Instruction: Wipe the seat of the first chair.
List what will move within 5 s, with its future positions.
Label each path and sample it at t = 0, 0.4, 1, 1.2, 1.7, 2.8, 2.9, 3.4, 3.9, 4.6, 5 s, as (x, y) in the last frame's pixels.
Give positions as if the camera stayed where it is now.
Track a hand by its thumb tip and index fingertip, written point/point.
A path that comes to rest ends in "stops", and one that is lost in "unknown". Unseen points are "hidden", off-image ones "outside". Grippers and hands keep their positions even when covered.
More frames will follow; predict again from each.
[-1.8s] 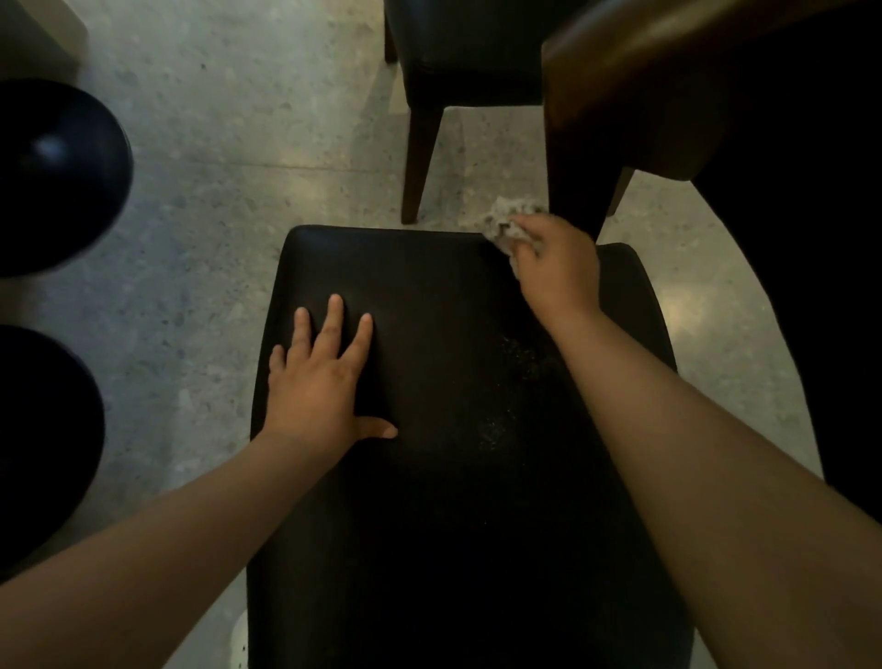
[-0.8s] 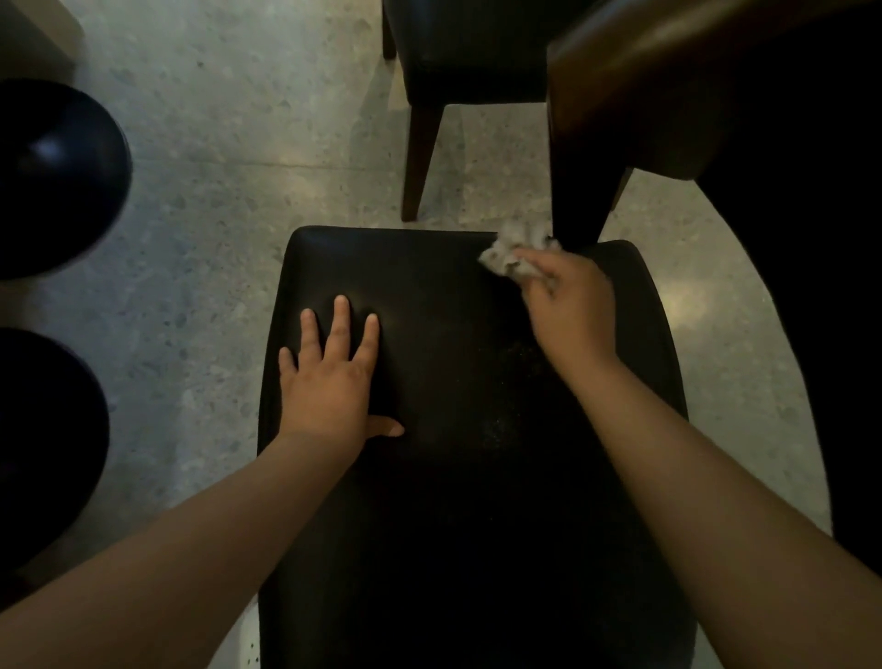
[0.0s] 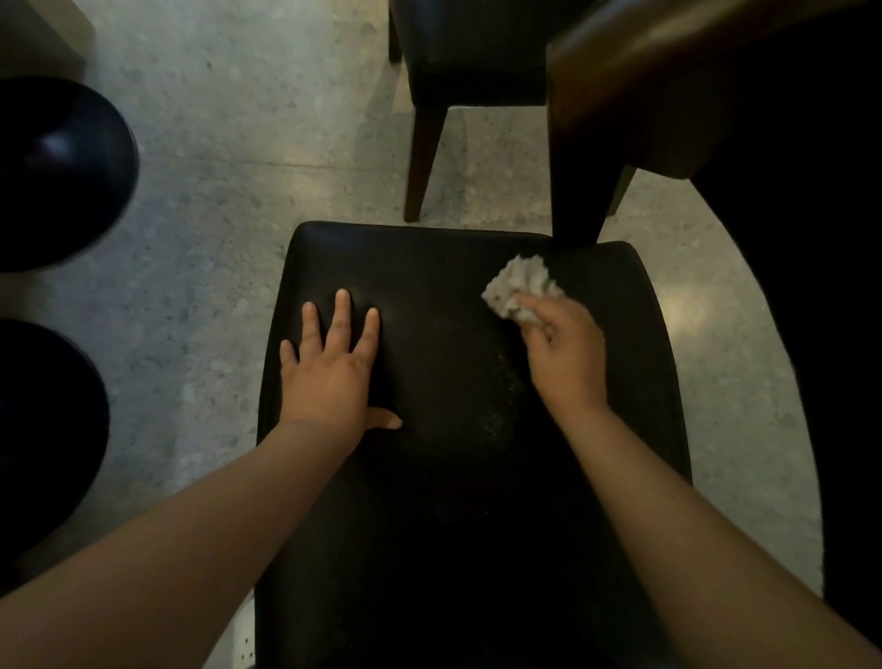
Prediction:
crumpled white tissue: (521, 288) (483, 225) (450, 210) (426, 230) (427, 216) (352, 230) (344, 248) (335, 231) (305, 232) (270, 292) (254, 326)
left hand: (400, 417)/(372, 299) (395, 413)/(335, 300) (388, 409)/(336, 311) (388, 408)/(337, 311) (349, 387)/(282, 324) (315, 413)/(260, 359) (317, 412)/(268, 359) (316, 409)/(264, 359) (317, 410)/(262, 358) (317, 409)/(268, 358) (306, 413)/(259, 365)
right hand: (524, 321)/(514, 291) (499, 240)/(487, 214) (464, 227)/(451, 202) (432, 252)/(419, 229) (419, 224)/(417, 236) (359, 234)/(356, 210) (350, 266)/(342, 238) (345, 241)/(339, 216) (313, 243)/(308, 220) (283, 285)/(264, 271) (263, 315)/(246, 305)

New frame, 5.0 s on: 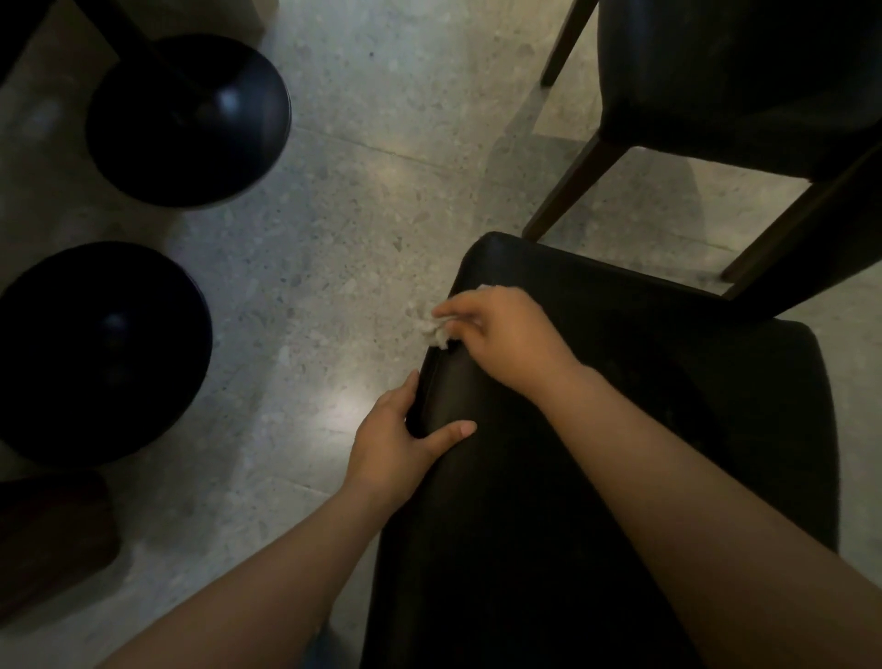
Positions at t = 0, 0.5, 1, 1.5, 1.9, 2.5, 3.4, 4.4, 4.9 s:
crumpled white tissue: (438, 323) (460, 317) (456, 352) (457, 330) (504, 344) (542, 349) (661, 337) (660, 368) (671, 397)
left hand: (470, 420)/(420, 359) (450, 435)/(425, 384) (452, 435)/(428, 389) (453, 435)/(431, 390) (454, 435)/(427, 386) (453, 433)/(433, 378) (540, 470)/(496, 362) (536, 471)/(500, 368) (553, 479)/(510, 362)
right hand: (453, 314)/(433, 301) (476, 320)/(460, 294) (475, 357)/(456, 330) (472, 329)/(453, 307) (513, 362)/(503, 330) (544, 373)/(537, 337) (670, 356)/(669, 319) (674, 391)/(671, 353) (686, 420)/(681, 384)

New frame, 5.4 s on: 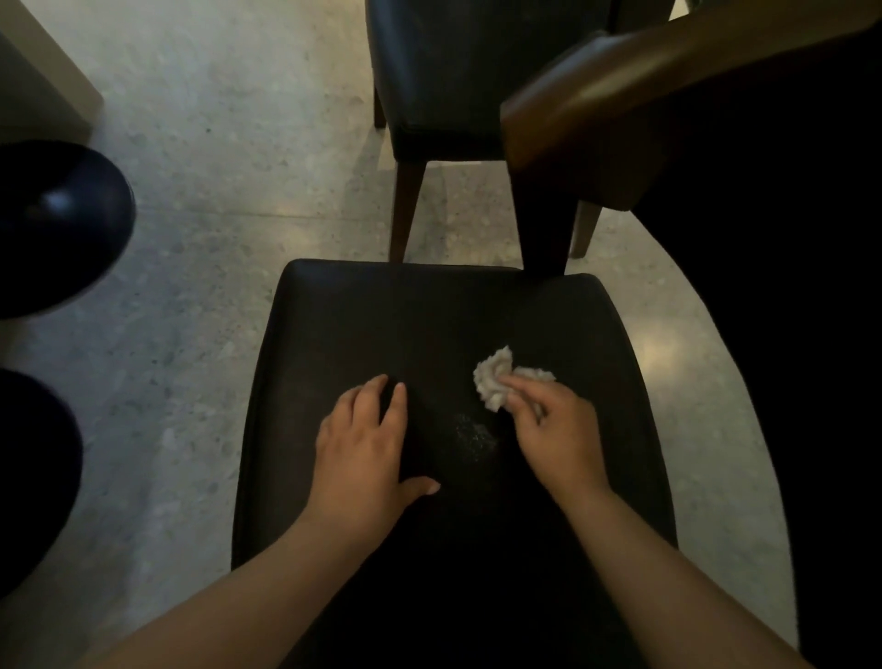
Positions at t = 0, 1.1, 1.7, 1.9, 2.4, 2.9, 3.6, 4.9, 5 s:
crumpled white tissue: (500, 379) (553, 389) (580, 390) (618, 393) (584, 407) (581, 408) (577, 394) (536, 372) (505, 395)
left hand: (442, 471)/(405, 365) (433, 477)/(401, 379) (432, 477)/(402, 381) (431, 479)/(401, 383) (431, 481)/(402, 384) (429, 481)/(402, 383) (431, 484)/(401, 385) (413, 508)/(387, 409) (405, 516)/(375, 418)
right hand: (509, 397)/(499, 369) (556, 406)/(552, 381) (581, 409)/(584, 383) (630, 407)/(629, 386) (594, 428)/(598, 400) (591, 427)/(594, 398) (590, 413)/(591, 382) (542, 389)/(538, 360) (506, 419)/(500, 385)

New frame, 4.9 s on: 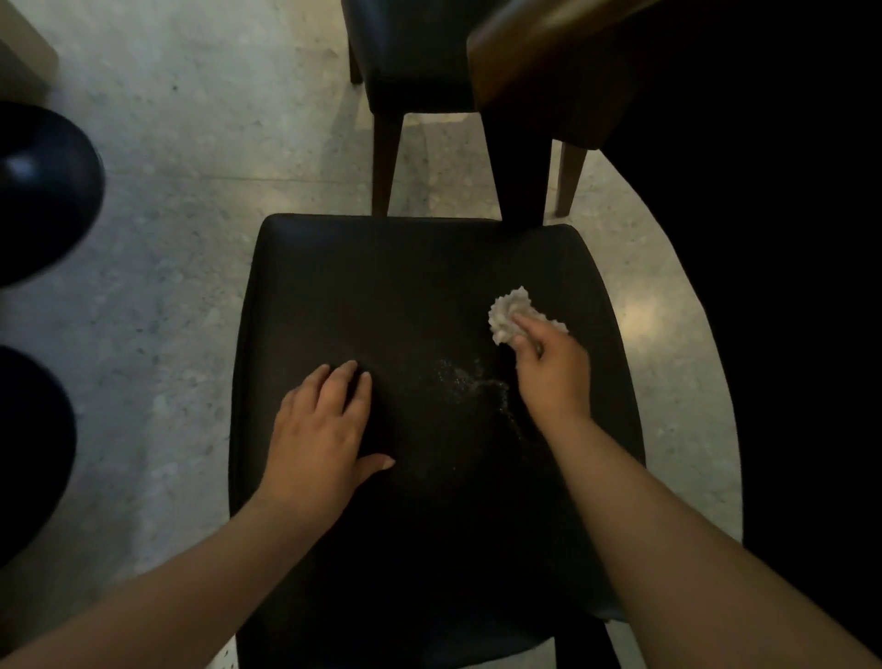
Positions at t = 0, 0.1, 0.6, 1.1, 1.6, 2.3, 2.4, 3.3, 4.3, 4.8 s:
crumpled white tissue: (515, 317) (485, 340) (482, 321) (482, 291) (469, 304) (427, 311) (400, 346) (410, 308) (374, 302) (333, 323)
left hand: (400, 445)/(372, 355) (392, 453)/(361, 364) (388, 450)/(357, 364) (387, 449)/(357, 363) (388, 449)/(357, 363) (334, 487)/(309, 409) (335, 485)/(311, 409) (306, 482)/(284, 399) (290, 500)/(266, 420) (289, 509)/(268, 429)
right hand: (521, 333)/(517, 306) (486, 362)/(480, 331) (485, 342)/(480, 312) (496, 300)/(491, 274) (486, 316)/(484, 287) (429, 336)/(423, 303) (413, 361)/(399, 330) (416, 328)/(411, 298) (384, 320)/(380, 289) (337, 343)/(330, 313)

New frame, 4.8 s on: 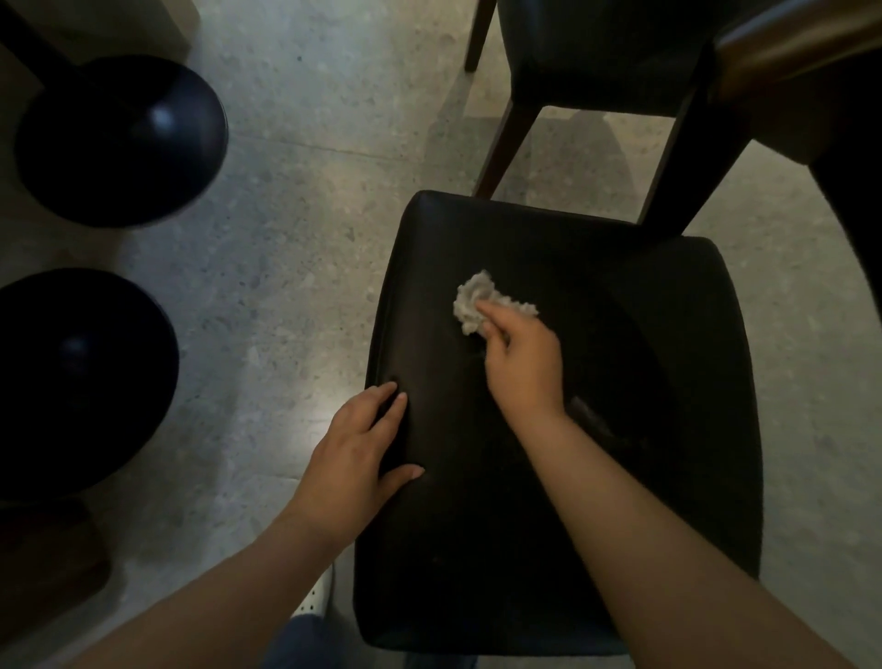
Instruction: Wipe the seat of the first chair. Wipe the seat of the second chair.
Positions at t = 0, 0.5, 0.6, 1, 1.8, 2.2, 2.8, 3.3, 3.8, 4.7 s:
crumpled white tissue: (481, 303) (459, 312) (435, 337) (427, 329) (415, 294) (389, 323) (436, 391) (448, 622) hidden hidden
left hand: (417, 473)/(403, 394) (418, 473)/(404, 394) (419, 480)/(401, 399) (399, 490)/(381, 414) (384, 504)/(370, 429) (378, 513)/(369, 439) (305, 521)/(305, 462) (92, 643)/(154, 494) unknown
right hand: (484, 324)/(477, 294) (465, 331)/(459, 302) (452, 345)/(441, 315) (437, 346)/(425, 318) (421, 306)/(409, 288) (408, 323)/(397, 298) (456, 392)/(456, 358) (492, 611)/(543, 558) unknown

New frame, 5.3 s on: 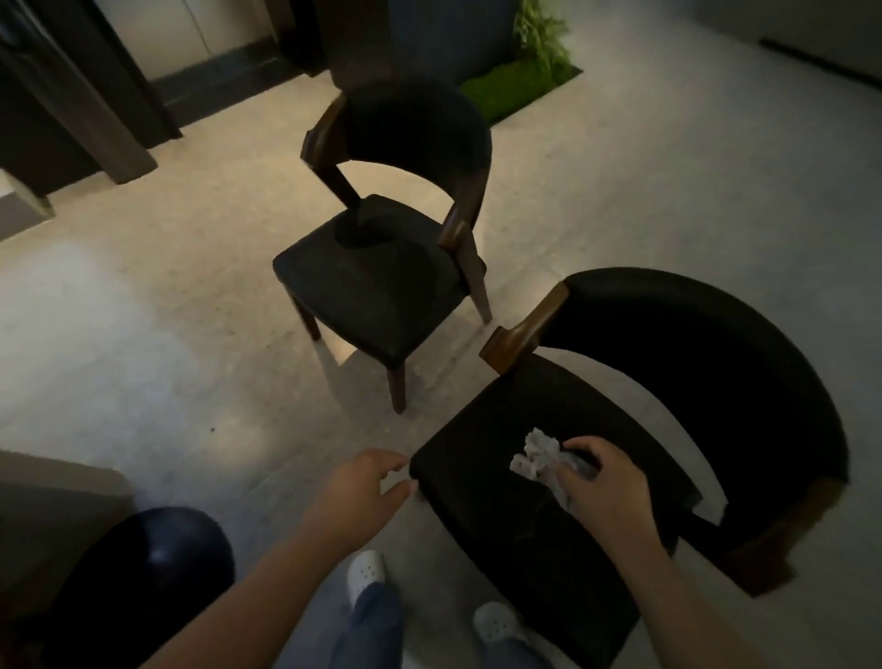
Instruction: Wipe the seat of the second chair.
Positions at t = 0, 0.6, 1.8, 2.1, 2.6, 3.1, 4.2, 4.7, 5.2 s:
crumpled white tissue: (543, 461) (552, 514) (570, 507) (547, 482) (588, 488) (635, 485) (681, 471) (643, 467) (650, 483)
left hand: (413, 473)/(410, 451) (458, 439)/(469, 420) (564, 428)/(578, 425) (551, 415)/(571, 410) (566, 433)/(592, 413) (566, 444)/(602, 424) stops
right hand: (552, 463)/(562, 446) (562, 516)/(580, 506) (575, 515)/(586, 517) (548, 488)/(561, 494) (584, 491)/(602, 501) (627, 491)/(654, 502) (682, 479)/(686, 476) (640, 478)/(648, 470) (642, 491)/(657, 489)

